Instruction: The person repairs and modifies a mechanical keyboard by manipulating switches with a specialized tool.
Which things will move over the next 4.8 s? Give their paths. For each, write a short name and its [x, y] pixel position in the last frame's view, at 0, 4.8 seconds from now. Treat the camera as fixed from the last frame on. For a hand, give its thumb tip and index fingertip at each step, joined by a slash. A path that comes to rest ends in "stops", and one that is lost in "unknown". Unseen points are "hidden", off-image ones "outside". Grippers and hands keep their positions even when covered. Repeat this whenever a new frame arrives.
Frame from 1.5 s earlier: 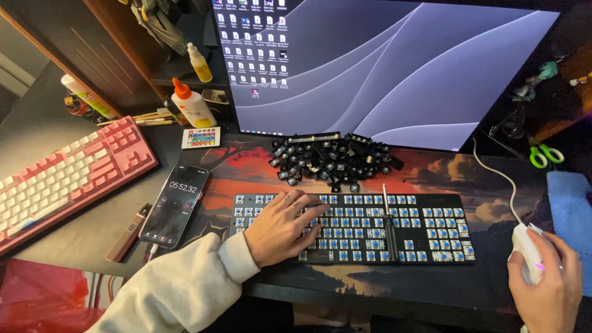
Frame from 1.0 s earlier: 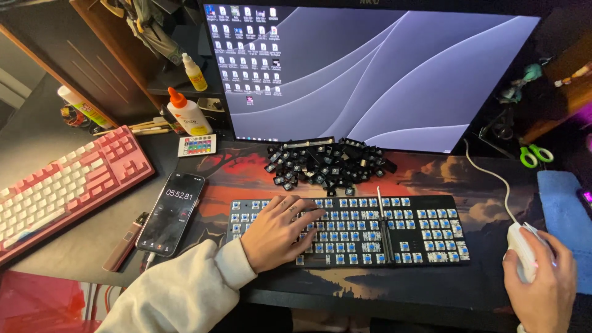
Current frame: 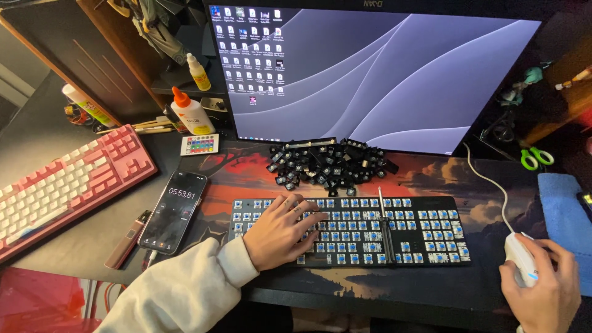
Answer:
left hand: [315, 235]/[324, 215] [144, 238]/[146, 227]

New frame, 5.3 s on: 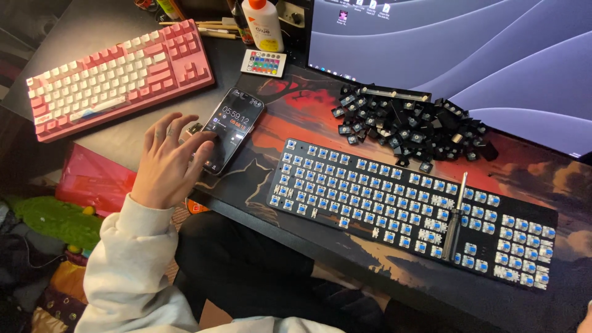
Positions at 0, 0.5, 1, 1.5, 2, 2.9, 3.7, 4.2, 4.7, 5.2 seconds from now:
black-handled screwdriver: [456, 219] [456, 219] [456, 219] [493, 220] [499, 215] [398, 220] [388, 193] [391, 202] [409, 207] [380, 213]
left hand: [208, 148]/[211, 136] [282, 163]/[284, 115] [317, 230]/[366, 151] [329, 230]/[363, 151] [335, 229]/[366, 152] [327, 231]/[359, 152] [329, 236]/[353, 155] stops

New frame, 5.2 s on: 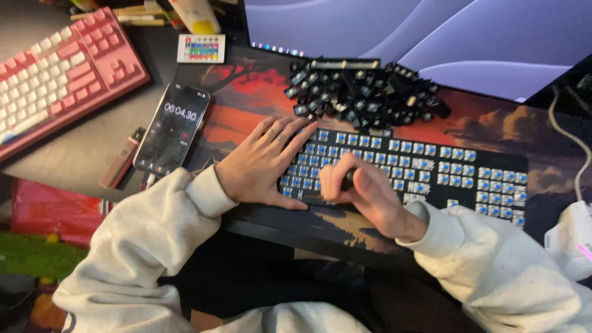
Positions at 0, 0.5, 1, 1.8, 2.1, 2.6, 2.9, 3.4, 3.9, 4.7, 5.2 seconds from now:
black-handled screwdriver: [348, 180] [341, 192] [332, 191] [338, 198] [338, 186] [333, 189] [333, 197] [336, 187] [337, 197] stops
right hand: [364, 173]/[338, 191] [339, 208]/[335, 192] [351, 173]/[321, 202] [334, 214]/[338, 195] [358, 162]/[320, 198] [337, 191]/[323, 183] [325, 195]/[317, 197] [358, 161]/[311, 197] [339, 203]/[322, 190] [355, 176]/[321, 213] [347, 191]/[327, 188]

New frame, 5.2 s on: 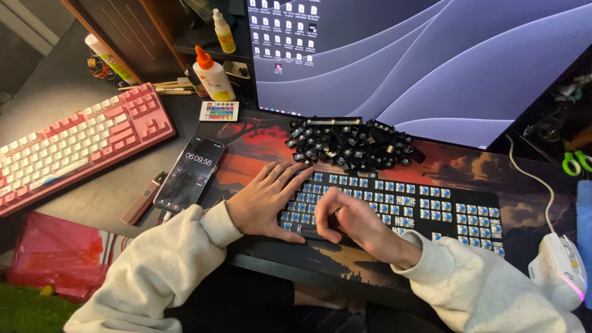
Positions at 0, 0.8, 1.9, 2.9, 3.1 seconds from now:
right hand: [341, 216]/[325, 217] [339, 199]/[324, 239] [328, 225]/[327, 209] [348, 197]/[317, 221] [328, 230]/[330, 216]

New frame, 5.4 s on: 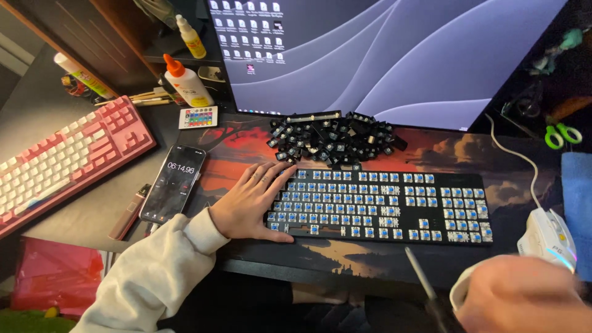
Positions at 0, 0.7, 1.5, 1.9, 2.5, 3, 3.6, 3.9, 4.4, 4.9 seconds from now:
black-handled screwdriver: [433, 298] [317, 201] [317, 205] [316, 204] [314, 231] [313, 214] [317, 211] [316, 211] [320, 215] [318, 217]
right hand: outside/[514, 328] [309, 216]/[306, 204] [310, 224]/[307, 208] [309, 225]/[306, 207] [300, 248]/[320, 223] [328, 192]/[296, 228] [331, 184]/[301, 221] [312, 213]/[312, 210] [331, 190]/[317, 231] [332, 191]/[309, 232]

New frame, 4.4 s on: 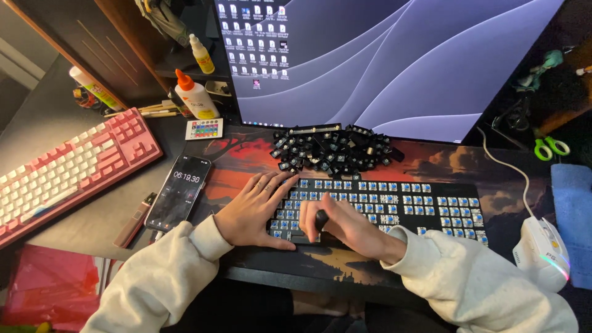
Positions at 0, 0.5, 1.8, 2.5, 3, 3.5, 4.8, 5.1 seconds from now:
black-handled screwdriver: [320, 220] [318, 222] [315, 224] [310, 221] [299, 222] [302, 218] stops
left hand: [292, 249]/[292, 175] [292, 249]/[292, 175] [292, 249]/[292, 175] [310, 231]/[320, 202] [287, 220]/[304, 203] [300, 225]/[311, 202] [293, 220]/[309, 194] [294, 220]/[305, 195]
right hand: [330, 195]/[317, 236] [331, 198]/[309, 238] [319, 206]/[310, 235] [299, 243]/[291, 221] [518, 246]/[548, 228] [530, 251]/[551, 236] [532, 247]/[552, 231] [533, 246]/[554, 235]

